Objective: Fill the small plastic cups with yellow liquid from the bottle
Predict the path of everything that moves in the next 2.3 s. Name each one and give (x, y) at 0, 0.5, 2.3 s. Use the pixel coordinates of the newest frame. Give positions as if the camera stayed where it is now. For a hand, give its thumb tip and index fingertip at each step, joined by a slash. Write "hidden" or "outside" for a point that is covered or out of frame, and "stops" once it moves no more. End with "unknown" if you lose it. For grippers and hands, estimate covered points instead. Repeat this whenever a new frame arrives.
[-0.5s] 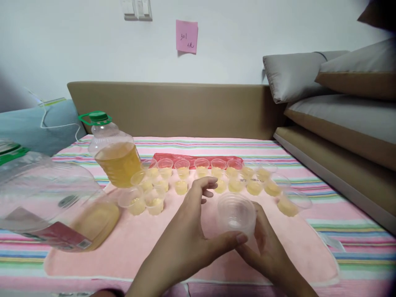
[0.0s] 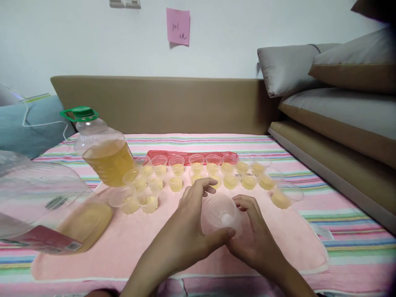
stack of clear plastic cups: (229, 221) (230, 222) (336, 167)
single empty clear plastic cup: (221, 215) (218, 216) (203, 209)
left hand: (228, 232)/(214, 189) (228, 230)/(214, 189) (208, 218)/(204, 190)
right hand: (226, 228)/(233, 207) (226, 228)/(231, 206) (317, 170)/(353, 169)

